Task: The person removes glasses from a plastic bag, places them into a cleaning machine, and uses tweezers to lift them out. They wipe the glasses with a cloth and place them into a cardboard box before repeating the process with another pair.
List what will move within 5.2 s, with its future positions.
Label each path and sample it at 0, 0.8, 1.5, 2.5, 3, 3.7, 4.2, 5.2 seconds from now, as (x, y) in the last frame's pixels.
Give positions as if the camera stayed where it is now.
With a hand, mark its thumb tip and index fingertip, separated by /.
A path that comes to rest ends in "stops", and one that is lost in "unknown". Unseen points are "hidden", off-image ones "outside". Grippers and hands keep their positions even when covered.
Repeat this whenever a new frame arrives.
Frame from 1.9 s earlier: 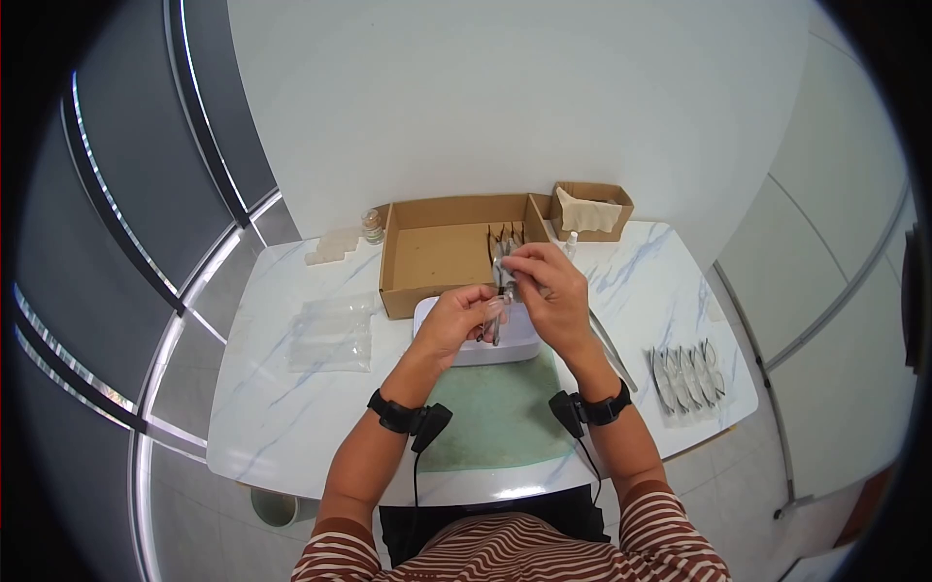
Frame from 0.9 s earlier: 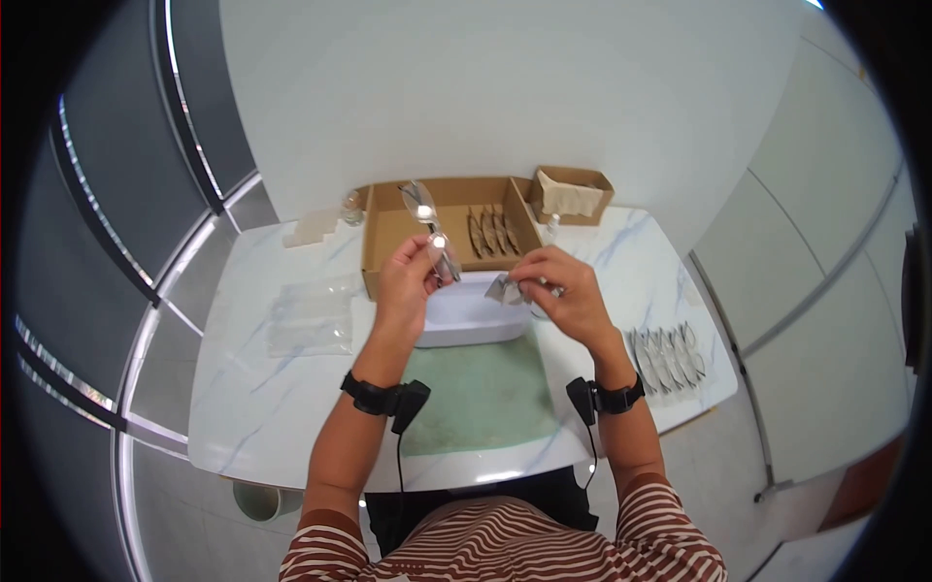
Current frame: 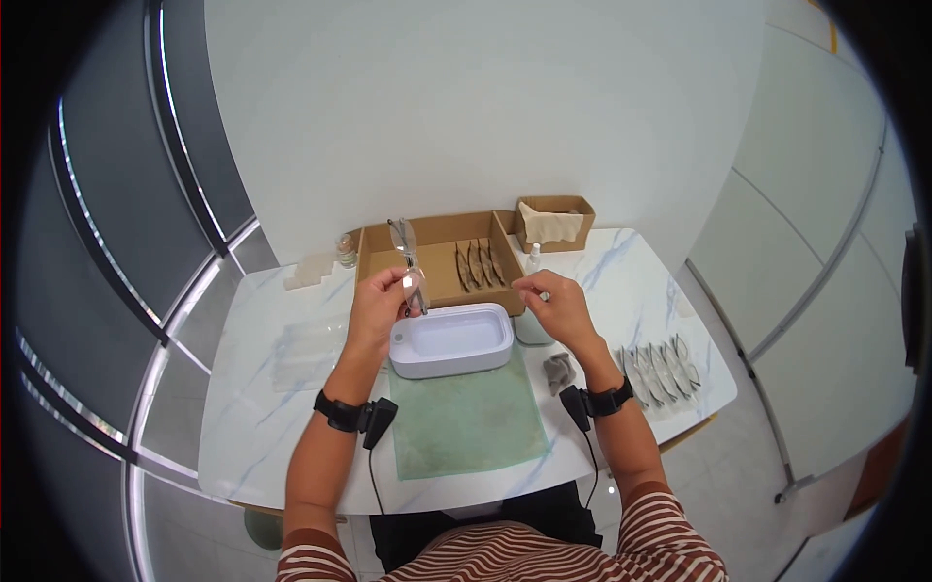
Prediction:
thin-framed glasses: (409, 266) (445, 264) stops
black-armed glasses: (635, 377) (635, 377) (635, 377) (635, 377) (642, 385) (601, 316) (414, 261) (400, 266)
clear plastic bag: (636, 383) (636, 383) (636, 383) (636, 383) (641, 387) (603, 317) (416, 257) (405, 261)
left hand: (416, 275)/(418, 270) (438, 268)/(439, 272) (434, 267)/(434, 273) (595, 374)/(601, 373) (629, 378)/(643, 374) (586, 300)/(586, 290) (366, 259)/(379, 249) (351, 261)/(363, 259)
right hand: (524, 292)/(517, 284) (510, 259)/(505, 258) (505, 268)/(502, 266) (689, 385)/(689, 377) (652, 417)/(655, 410) (647, 325)/(648, 320) (473, 265)/(471, 260) (471, 274)/(466, 260)

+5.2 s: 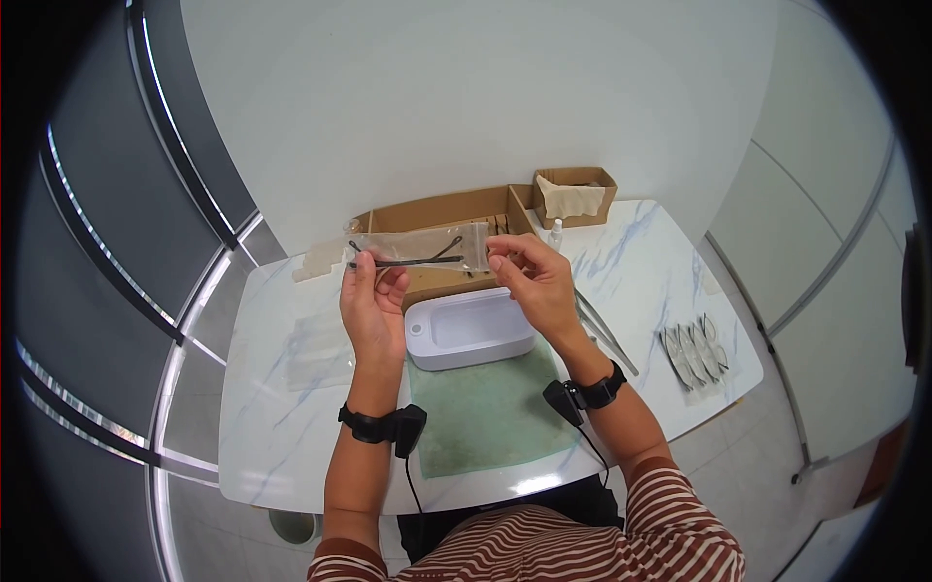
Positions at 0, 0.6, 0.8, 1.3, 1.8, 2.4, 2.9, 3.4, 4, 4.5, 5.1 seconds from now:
black-armed glasses: (414, 255) (416, 255) (418, 256) (421, 256) (430, 260) (444, 268) (466, 279) (476, 304) (476, 332) stops
clear plastic bag: (419, 249) (421, 247) (423, 250) (424, 252) (424, 256) (306, 282) (318, 343) (322, 353) stops
left hand: (359, 254)/(373, 251) (364, 255)/(375, 255) (365, 255)/(377, 255) (369, 256)/(379, 256) (382, 257)/(390, 256) (254, 297)/(266, 293) (272, 340)/(279, 343) (275, 345)/(275, 350) (272, 329)/(269, 323) (419, 355)/(413, 315) (432, 364)/(425, 322)
right hand: (494, 261)/(487, 246) (498, 259)/(490, 233) (500, 256)/(492, 231) (494, 262)/(483, 250) (485, 270)/(478, 253) (503, 257)/(496, 248) (511, 266)/(506, 259) (508, 286)/(506, 281) (524, 282)/(523, 272) (636, 224)/(629, 212) (613, 222)/(607, 210)

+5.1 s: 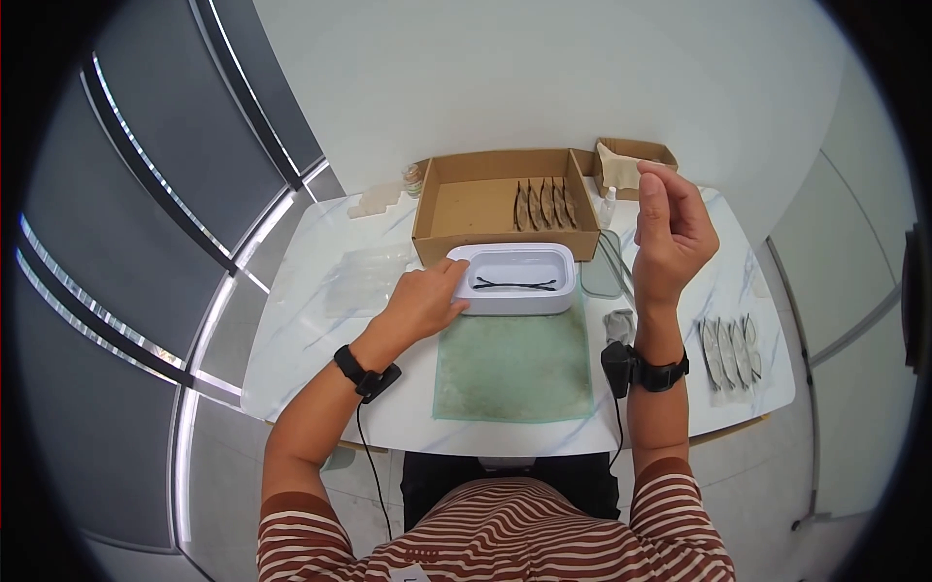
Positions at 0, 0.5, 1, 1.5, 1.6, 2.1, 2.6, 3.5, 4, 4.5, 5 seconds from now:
long metal tweezers: (619, 269) (619, 269) (619, 269) (601, 290) (599, 287) (567, 275) (518, 269) (522, 256) (523, 271) (528, 268) (533, 266)
left hand: (463, 307)/(463, 265) (433, 216)/(424, 223) (371, 194)/(356, 236) (458, 247)/(444, 244) (461, 254)/(447, 246) (469, 268)/(454, 258) (464, 276)/(448, 270) (476, 297)/(479, 258) stops
right hand: (646, 177)/(642, 165) (644, 225)/(642, 219) (639, 289)/(646, 274) (623, 293)/(635, 276) (629, 292)/(638, 276) (640, 289)/(646, 270) (598, 277)/(597, 260) (588, 266)/(590, 248) (596, 285)/(593, 268) (589, 281)/(588, 264) (589, 279)/(588, 262)

